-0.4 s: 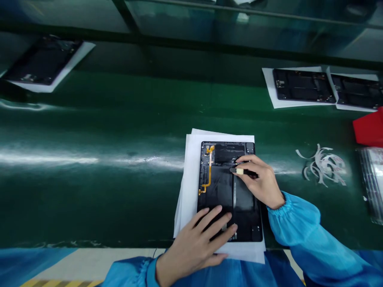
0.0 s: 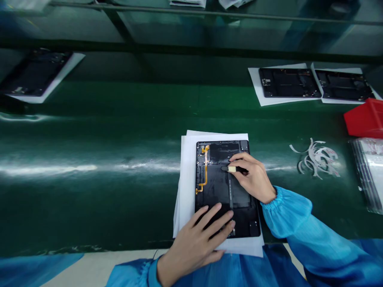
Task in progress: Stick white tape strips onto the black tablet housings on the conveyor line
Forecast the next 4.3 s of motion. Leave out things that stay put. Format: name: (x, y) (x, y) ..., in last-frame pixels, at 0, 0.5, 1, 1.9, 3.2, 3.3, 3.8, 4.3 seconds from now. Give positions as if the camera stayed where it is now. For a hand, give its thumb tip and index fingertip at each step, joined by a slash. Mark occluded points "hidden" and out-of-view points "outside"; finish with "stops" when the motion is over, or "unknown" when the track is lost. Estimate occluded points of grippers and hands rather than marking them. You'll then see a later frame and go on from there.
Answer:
black tweezers with cream tape wrap: (234, 169) (234, 171) (234, 171) (258, 154) (257, 181) (257, 181) (250, 156) (251, 150)
black tablet housing with white sheet: (226, 190) (226, 190) (226, 190) (226, 190) (220, 191) (221, 191) (162, 136) (158, 74)
left hand: (227, 249)/(234, 225) (229, 250)/(234, 223) (230, 253)/(232, 225) (236, 222)/(232, 181) (183, 181)/(185, 179) (181, 179)/(187, 178) (135, 103)/(125, 99) (160, 56)/(154, 50)
right hand: (236, 169)/(226, 169) (238, 169)/(227, 169) (240, 170)/(228, 170) (244, 155)/(245, 153) (247, 183)/(245, 180) (247, 182)/(246, 180) (241, 155)/(239, 151) (246, 147)/(240, 156)

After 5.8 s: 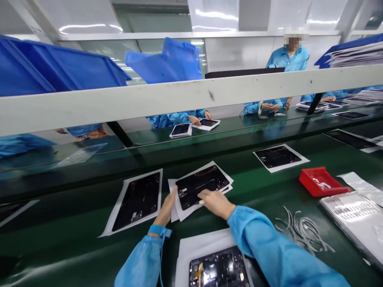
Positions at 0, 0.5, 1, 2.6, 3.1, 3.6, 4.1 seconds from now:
black tweezers with cream tape wrap: (202, 203) (212, 188) (222, 176) (223, 179) (242, 208) (285, 272) (273, 280)
black tablet housing with white sheet: (202, 195) (202, 197) (202, 200) (191, 204) outside hidden hidden
black tablet housing with white sheet: (202, 186) (203, 186) (201, 189) (191, 197) (118, 284) hidden hidden
black tablet housing with white sheet: (277, 156) (272, 157) (237, 172) (192, 190) (132, 260) outside outside
left hand: (180, 187)/(183, 188) (184, 191)/(185, 189) (184, 193)/(184, 191) (175, 195)/(178, 194) outside/(105, 279) outside (234, 271)/(238, 267)
right hand: (210, 194)/(207, 193) (266, 174)/(267, 170) (225, 177)/(222, 175) (220, 175)/(222, 171) unknown

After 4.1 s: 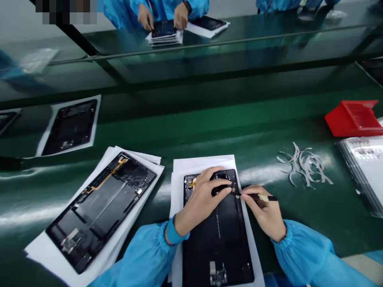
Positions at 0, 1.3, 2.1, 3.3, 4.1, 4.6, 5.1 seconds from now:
black tweezers with cream tape wrap: (263, 198) (258, 200) (271, 194) outside (246, 220) (329, 183) (235, 202)
white tape backing strip: hidden hidden hidden (218, 260) (229, 237) (313, 172) hidden
left hand: (226, 187)/(231, 185) (224, 193)/(224, 195) (226, 192)/(225, 194) (222, 273)/(228, 269) unknown
right hand: (243, 195)/(242, 196) (240, 197)/(236, 198) (253, 190)/(248, 193) outside/(219, 270) (247, 210)/(239, 217) (325, 181)/(319, 164) (218, 206)/(216, 187)

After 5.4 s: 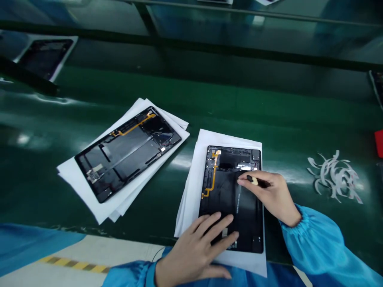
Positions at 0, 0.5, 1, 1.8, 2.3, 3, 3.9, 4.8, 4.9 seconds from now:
black tweezers with cream tape wrap: (254, 180) (248, 180) (245, 179) (245, 180) (244, 180) (245, 179) (268, 195) (285, 161) (293, 164)
black tablet housing with white sheet: (232, 198) (232, 198) (232, 198) (232, 198) (232, 198) (232, 198) (233, 202) (231, 62) (163, 58)
left hand: (232, 281)/(236, 236) (231, 261)/(237, 235) (231, 256)/(237, 236) (232, 257)/(236, 231) (232, 258)/(236, 232) (233, 277)/(237, 220) (194, 192)/(192, 191) (207, 62)/(203, 57) (216, 89)/(217, 85)
right hand: (239, 181)/(238, 180) (246, 177)/(237, 176) (247, 178)/(235, 176) (249, 180)/(235, 176) (250, 181)/(235, 176) (246, 174)/(241, 164) (257, 193)/(264, 200) (279, 157)/(273, 157) (284, 160)/(274, 162)

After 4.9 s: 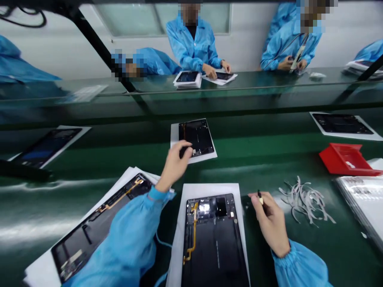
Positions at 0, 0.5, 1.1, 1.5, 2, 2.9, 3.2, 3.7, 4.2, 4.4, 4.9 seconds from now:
black tweezers with cream tape wrap: (261, 199) (258, 216) (217, 215) (216, 231) outside outside outside (236, 252) (317, 210) (328, 220) (229, 228)
white tape backing strip: hidden hidden hidden hidden outside outside outside (224, 273) (303, 200) hidden hidden
left hand: (191, 151)/(192, 146) (220, 223)/(224, 212) outside/(224, 282) outside outside outside outside unknown
right hand: (253, 198)/(248, 200) (241, 217)/(241, 217) (217, 219)/(215, 216) (219, 238)/(214, 240) outside outside outside (245, 256)/(227, 248) (316, 210)/(310, 201) (311, 220)/(307, 203) (213, 236)/(215, 219)

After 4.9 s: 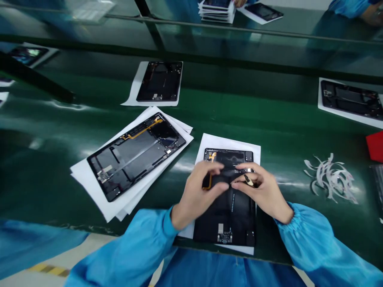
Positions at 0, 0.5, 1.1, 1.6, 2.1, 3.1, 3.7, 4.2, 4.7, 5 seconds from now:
black tweezers with cream tape wrap: (249, 181) (245, 179) (238, 179) (237, 179) (236, 179) (238, 175) (246, 173) (255, 197) (265, 188) (265, 182)
black tablet housing with white sheet: (226, 197) (226, 197) (226, 197) (226, 197) (226, 197) (226, 197) (226, 197) (226, 197) (218, 178) (218, 96)
left hand: (231, 193)/(227, 179) (234, 261)/(233, 230) (233, 255)/(234, 231) (232, 257)/(232, 232) (236, 257)/(232, 223) (236, 256)/(233, 224) (238, 228)/(231, 191) (183, 184)/(187, 169) (208, 142)/(207, 137) (205, 78)/(205, 79)
right hand: (232, 184)/(235, 171) (232, 179)/(233, 179) (238, 177)/(230, 177) (239, 178)/(229, 178) (238, 177)/(229, 177) (238, 174)/(231, 174) (242, 165)/(239, 158) (255, 189)/(252, 179) (263, 183)/(264, 170) (265, 179)/(264, 167)

